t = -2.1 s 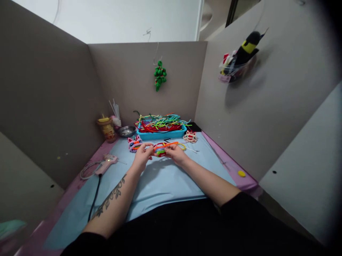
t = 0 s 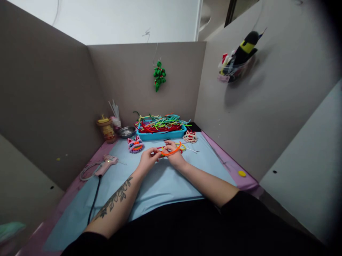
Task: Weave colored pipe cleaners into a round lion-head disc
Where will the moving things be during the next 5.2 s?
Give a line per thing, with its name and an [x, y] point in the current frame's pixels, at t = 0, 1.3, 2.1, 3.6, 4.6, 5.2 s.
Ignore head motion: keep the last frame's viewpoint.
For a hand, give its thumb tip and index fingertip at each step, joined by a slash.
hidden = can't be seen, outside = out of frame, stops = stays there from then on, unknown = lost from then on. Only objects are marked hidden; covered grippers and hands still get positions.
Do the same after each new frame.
left hand: [162, 153]/[161, 154] [158, 149]/[156, 151] [157, 148]/[156, 149] [157, 147]/[154, 147] [158, 150]/[158, 153] [160, 152]/[159, 155]
right hand: [163, 150]/[163, 153] [165, 145]/[167, 147] [165, 148]/[166, 149] [165, 148]/[166, 150] [163, 152]/[164, 153] [172, 146]/[168, 142]

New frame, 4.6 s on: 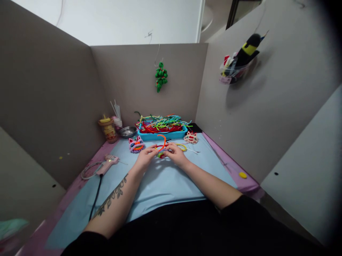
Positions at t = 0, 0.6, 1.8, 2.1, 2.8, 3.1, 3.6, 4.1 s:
right hand: [163, 152]/[165, 153] [172, 147]/[168, 142] [169, 146]/[171, 144] [168, 149]/[170, 146] [166, 149]/[165, 146] [169, 147]/[168, 145] stops

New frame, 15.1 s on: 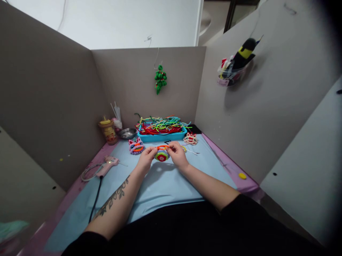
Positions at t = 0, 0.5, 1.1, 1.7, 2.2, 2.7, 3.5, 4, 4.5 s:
left hand: [158, 149]/[157, 152] [158, 151]/[157, 153] [159, 152]/[158, 155] [161, 156]/[162, 158] [158, 150]/[156, 153] [157, 149]/[156, 151] [157, 149]/[157, 152] [160, 152]/[160, 155] [156, 149]/[156, 151]
right hand: [167, 148]/[167, 149] [164, 152]/[164, 153] [165, 156]/[161, 155] [164, 153]/[162, 154] [175, 142]/[174, 143] [167, 150]/[166, 149] [165, 150]/[166, 148] [165, 152]/[165, 153] [165, 149]/[166, 149]

